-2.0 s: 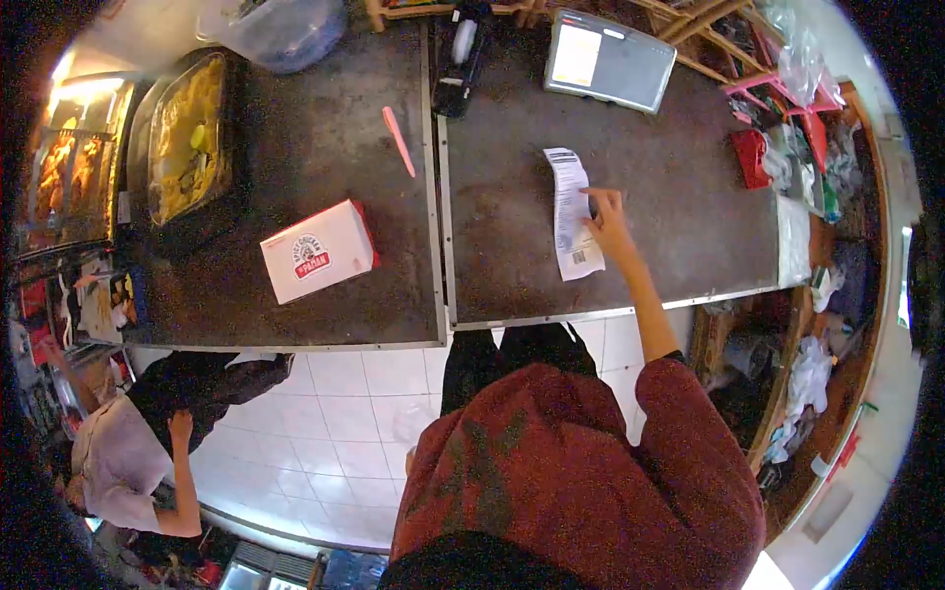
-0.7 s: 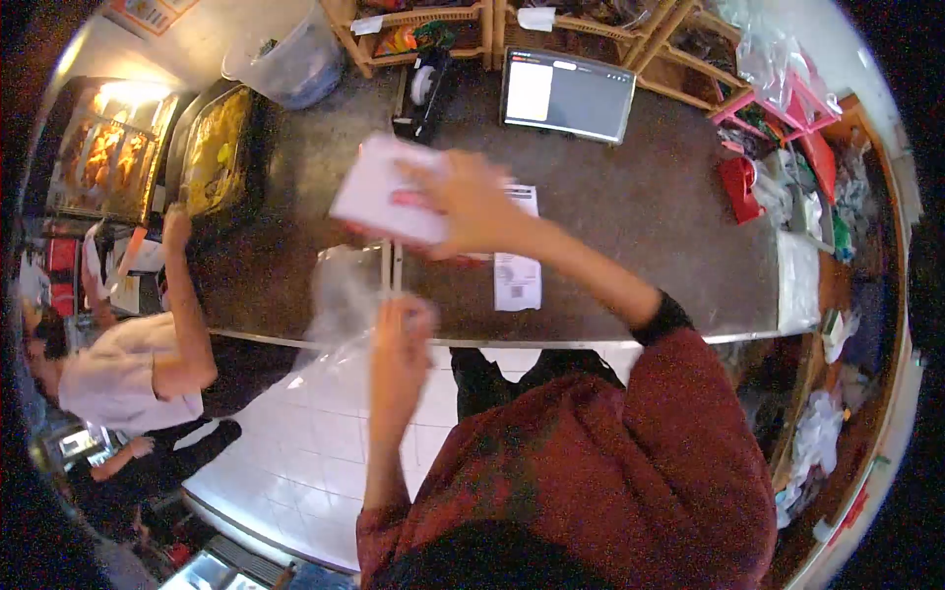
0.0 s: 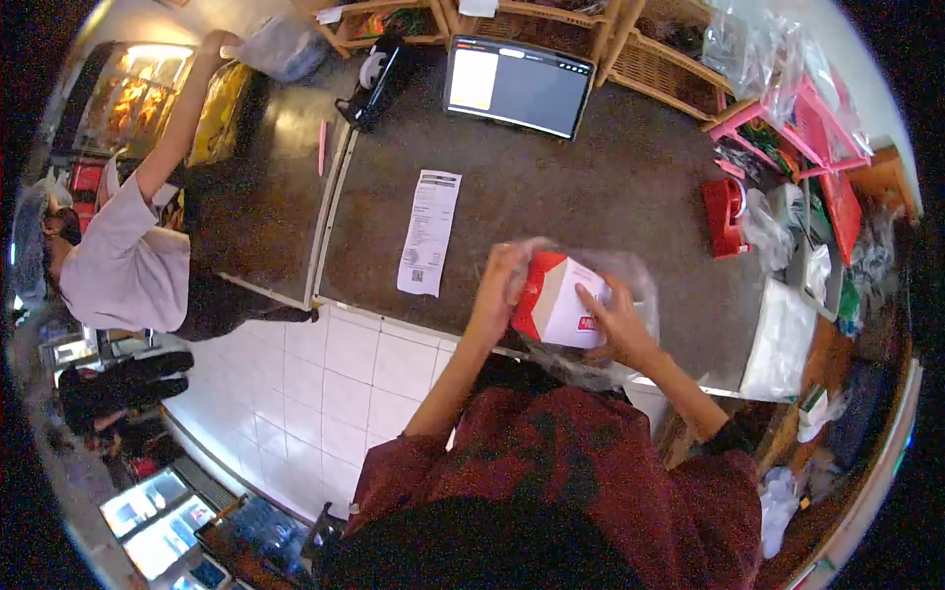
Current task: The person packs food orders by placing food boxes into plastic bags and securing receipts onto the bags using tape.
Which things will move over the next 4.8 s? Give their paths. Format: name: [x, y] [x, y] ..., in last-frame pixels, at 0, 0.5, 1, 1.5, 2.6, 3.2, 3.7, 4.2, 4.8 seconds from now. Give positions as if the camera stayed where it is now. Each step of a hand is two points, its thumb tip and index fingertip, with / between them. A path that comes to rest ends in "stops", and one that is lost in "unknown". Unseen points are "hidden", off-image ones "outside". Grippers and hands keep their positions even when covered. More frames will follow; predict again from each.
white and red food box: [564, 301] [576, 301] [569, 311] [569, 311] [569, 311] [569, 311] [569, 311] [732, 328] [730, 366]
clear plastic carrier bag: [594, 313] [604, 308] [598, 284] [547, 286] [784, 297] [795, 339] [783, 352] [745, 333] [758, 406]
thin clear plastic glove: hidden hidden hidden hidden [817, 270] [867, 275] [789, 361] hidden hidden
left hand: [511, 258]/[521, 252] [560, 268]/[564, 260] [530, 285]/[534, 280] [438, 273]/[451, 283] [769, 332]/[761, 318] [779, 329]/[763, 323] [772, 336]/[765, 330] [730, 358]/[728, 286] [757, 421]/[765, 413]
right hand: [590, 361]/[581, 288] [579, 347]/[572, 295] [547, 158]/[547, 144] [489, 144]/[492, 126] [830, 266]/[832, 266] [876, 272]/[878, 270] [799, 378]/[804, 375] [757, 359]/[780, 311] [742, 369]/[748, 332]

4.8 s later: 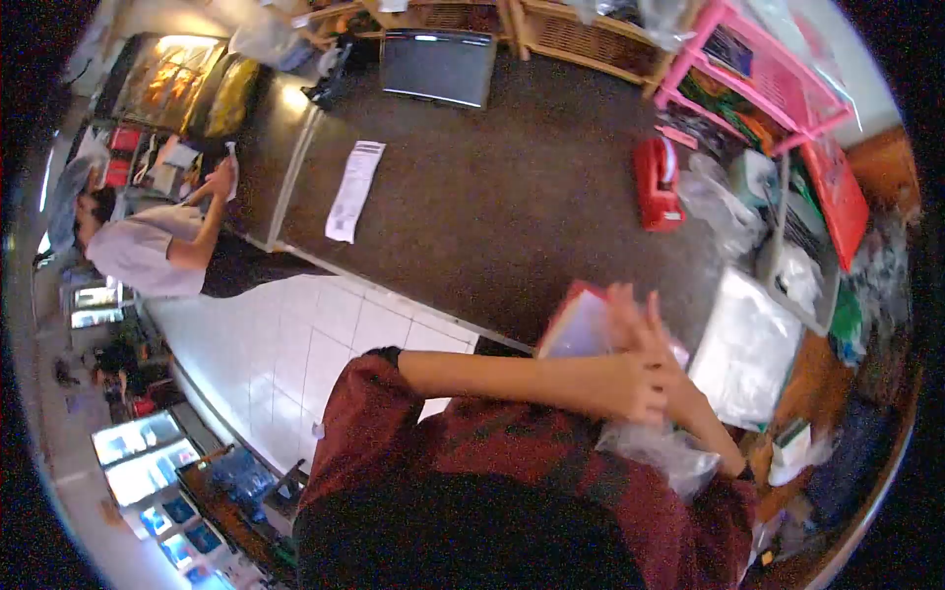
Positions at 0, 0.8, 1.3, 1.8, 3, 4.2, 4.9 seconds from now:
white and red food box: [594, 333] [553, 308] [611, 289] [605, 297] stops
clear plastic carrier bag: [635, 398] [590, 271] [596, 277] [599, 290] [598, 270] [586, 299] [597, 296]
left hand: [632, 419]/[649, 412] [548, 246]/[586, 260] [592, 240]/[597, 223] [593, 292]/[599, 251] [601, 285]/[593, 274] [583, 303]/[583, 288] [598, 295]/[596, 276]
right hand: [617, 344]/[618, 292] [602, 273]/[596, 255] [591, 282]/[596, 259] [755, 198]/[759, 191] [602, 302]/[608, 291] [614, 299]/[610, 295] [638, 287]/[634, 283]

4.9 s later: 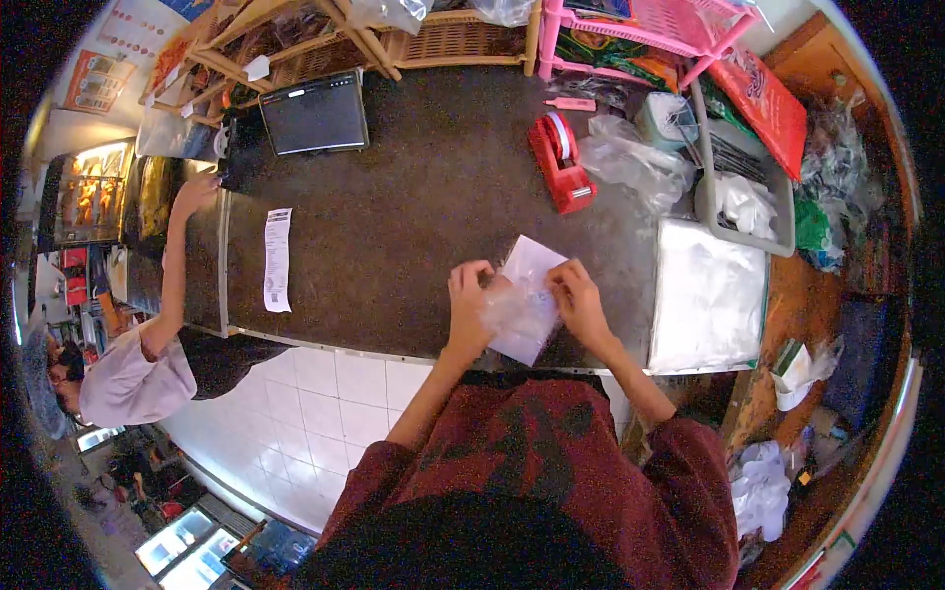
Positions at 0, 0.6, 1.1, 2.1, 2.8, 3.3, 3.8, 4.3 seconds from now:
white printed receipt: [276, 260] [281, 256] [290, 279] [354, 451] [298, 400] [267, 341] [559, 328] [545, 298]
clear plastic carrier bag: [514, 305] [488, 289] stops
black tape dispenser: [232, 152] [232, 152] [232, 152] [216, 169] [220, 228] [230, 231] [235, 249] [235, 249]
left hand: [516, 303]/[508, 284] [297, 253]/[267, 255] [290, 278]/[284, 278] [359, 454]/[356, 453] [299, 405]/[291, 399] [266, 352]/[265, 340] [533, 278]/[519, 245] [539, 308]/[529, 276]
right hand: [557, 281]/[552, 278] [592, 178]/[587, 179] [601, 200]/[615, 174] [222, 198]/[220, 186] [232, 223]/[243, 222] [283, 231]/[295, 219] [599, 349]/[623, 300] [521, 253]/[533, 252]

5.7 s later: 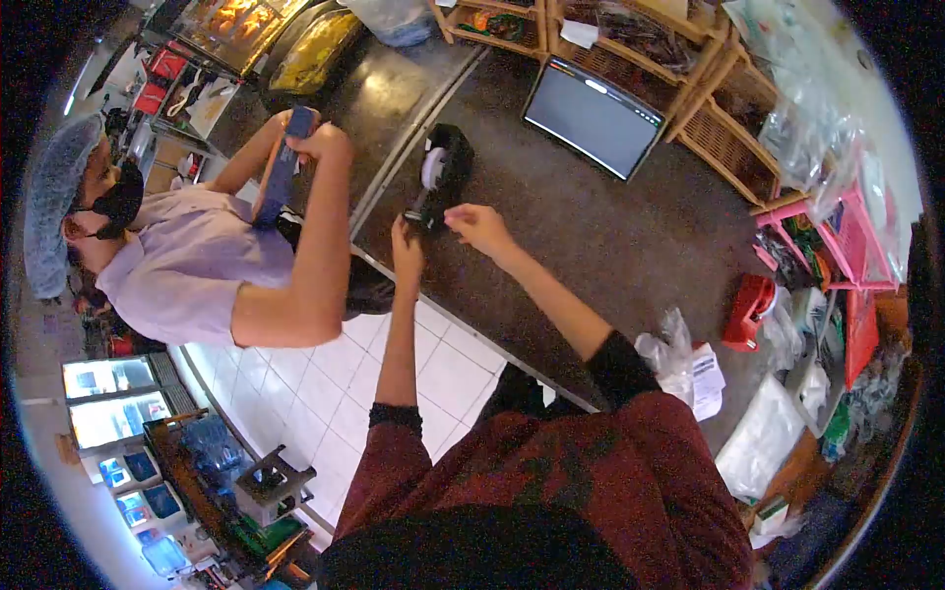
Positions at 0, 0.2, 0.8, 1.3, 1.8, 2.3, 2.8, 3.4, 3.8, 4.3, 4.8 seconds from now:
white and red food box: [688, 382] [688, 382] [688, 382] [688, 382] [654, 421] hidden hidden hidden hidden hidden hidden
white printed receipt: [706, 381] [706, 381] [706, 381] [708, 399] [671, 380] hidden hidden hidden hidden hidden hidden
clear plastic carrier bag: [673, 366] [673, 366] [673, 366] [673, 366] [640, 425] hidden hidden hidden hidden hidden hidden
left hand: [410, 240]/[396, 218] [418, 237]/[420, 228] [433, 235]/[435, 236] [743, 360]/[743, 355] [708, 363]/[701, 366] [801, 496]/[798, 488] [747, 499]/[744, 493] [743, 487]/[760, 465] [749, 483]/[763, 463] [750, 486]/[764, 458] [738, 486]/[764, 452]
right hand: [443, 225]/[445, 222] [429, 199]/[432, 207] [461, 314]/[469, 312] [700, 431]/[712, 433] [683, 448]/[682, 432] unknown

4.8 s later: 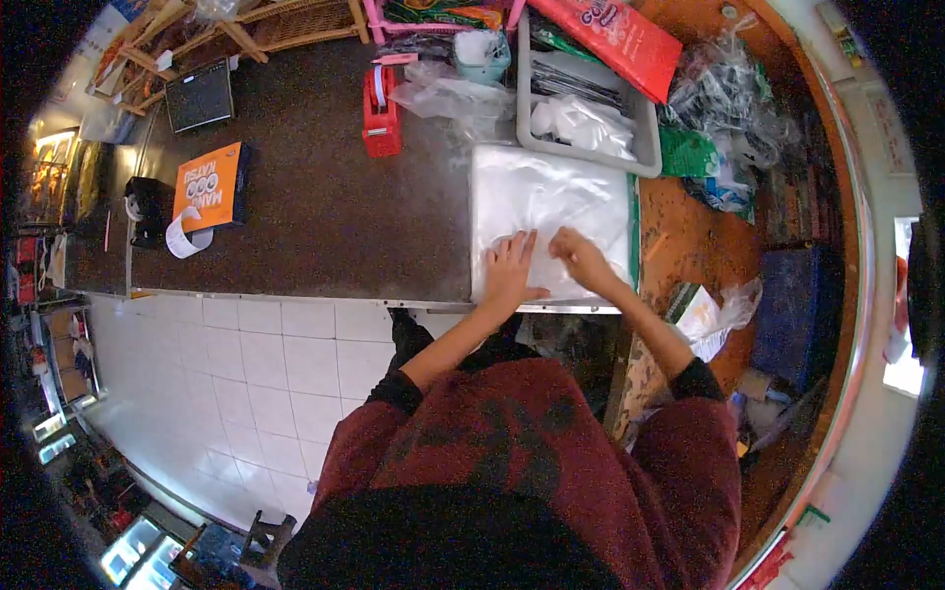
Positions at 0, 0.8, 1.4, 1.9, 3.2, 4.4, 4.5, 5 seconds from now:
orange Mang Katsu box: [210, 186] [210, 186] [210, 186] [210, 186] [210, 186] [158, 78] [190, 200] [307, 253]
curled white printed receipt: [186, 233] [186, 233] [186, 233] [186, 233] [303, 161] hidden hidden [296, 143]
clear plastic carrier bag: [551, 224] [460, 156] [290, 294] [242, 274] [124, 321] [101, 230] [130, 224] [249, 252]
left hand: [545, 296]/[532, 230] [299, 229]/[349, 187] [228, 289]/[242, 283] [180, 344]/[165, 330] [111, 290]/[100, 285] [36, 282]/[38, 219] [46, 266]/[52, 216] [181, 304]/[180, 284]
right hand: [559, 253]/[555, 248] [418, 122]/[421, 88] [253, 293]/[263, 295] [297, 197]/[306, 179] [296, 153]/[299, 116] [147, 114]/[221, 20] [150, 164]/[191, 119] [326, 242]/[332, 249]

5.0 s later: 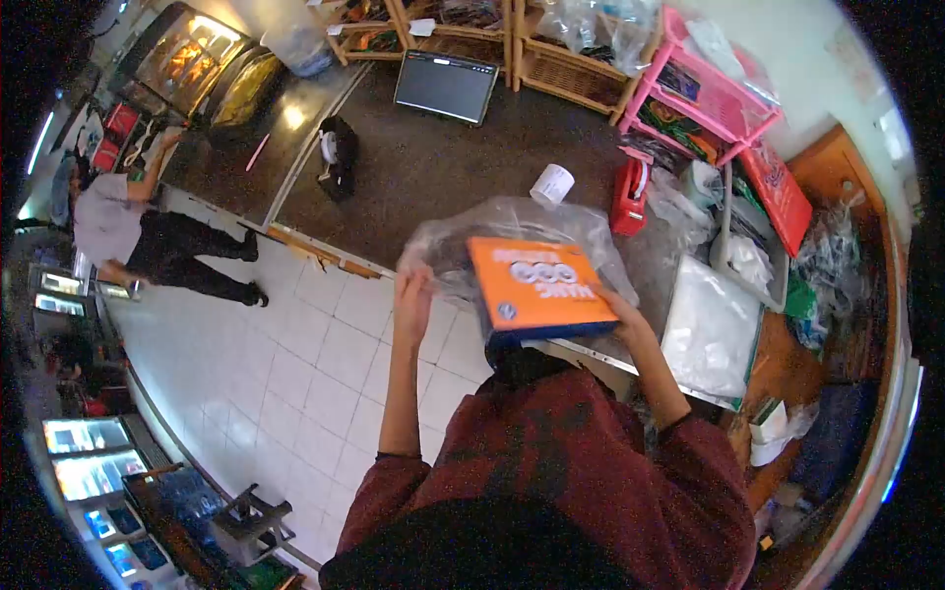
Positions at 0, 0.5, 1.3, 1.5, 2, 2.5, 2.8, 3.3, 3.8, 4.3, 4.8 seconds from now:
orange Mang Katsu box: [542, 286] [568, 281] [576, 296] [595, 283] [590, 268] [585, 281] stops
clear plastic carrier bag: [509, 263] [566, 300] [606, 314] [616, 303] [602, 301] [613, 293] [716, 244] [704, 283] [669, 284] [651, 232] [654, 239]
thin clear plastic glove: hidden hidden hidden hidden hidden hidden hidden [771, 253] [748, 259] [768, 251] [809, 218]
left hand: [423, 276]/[425, 256] [630, 380]/[649, 346] [644, 286]/[646, 238] [543, 294]/[540, 276] [585, 350]/[588, 332] [642, 337]/[639, 318] [583, 122]/[594, 134] [639, 303]/[649, 239] [572, 256]/[561, 284] [567, 194]/[543, 185] [567, 199]/[551, 179]
right hand: [587, 287]/[577, 293] [606, 310]/[614, 299] [635, 335]/[641, 307] [647, 319]/[648, 296] [636, 292]/[638, 279] [675, 357]/[687, 336] [785, 306]/[791, 293] [786, 244]/[788, 237] [765, 258]/[767, 260] [787, 247]/[792, 248] [823, 225]/[821, 225]

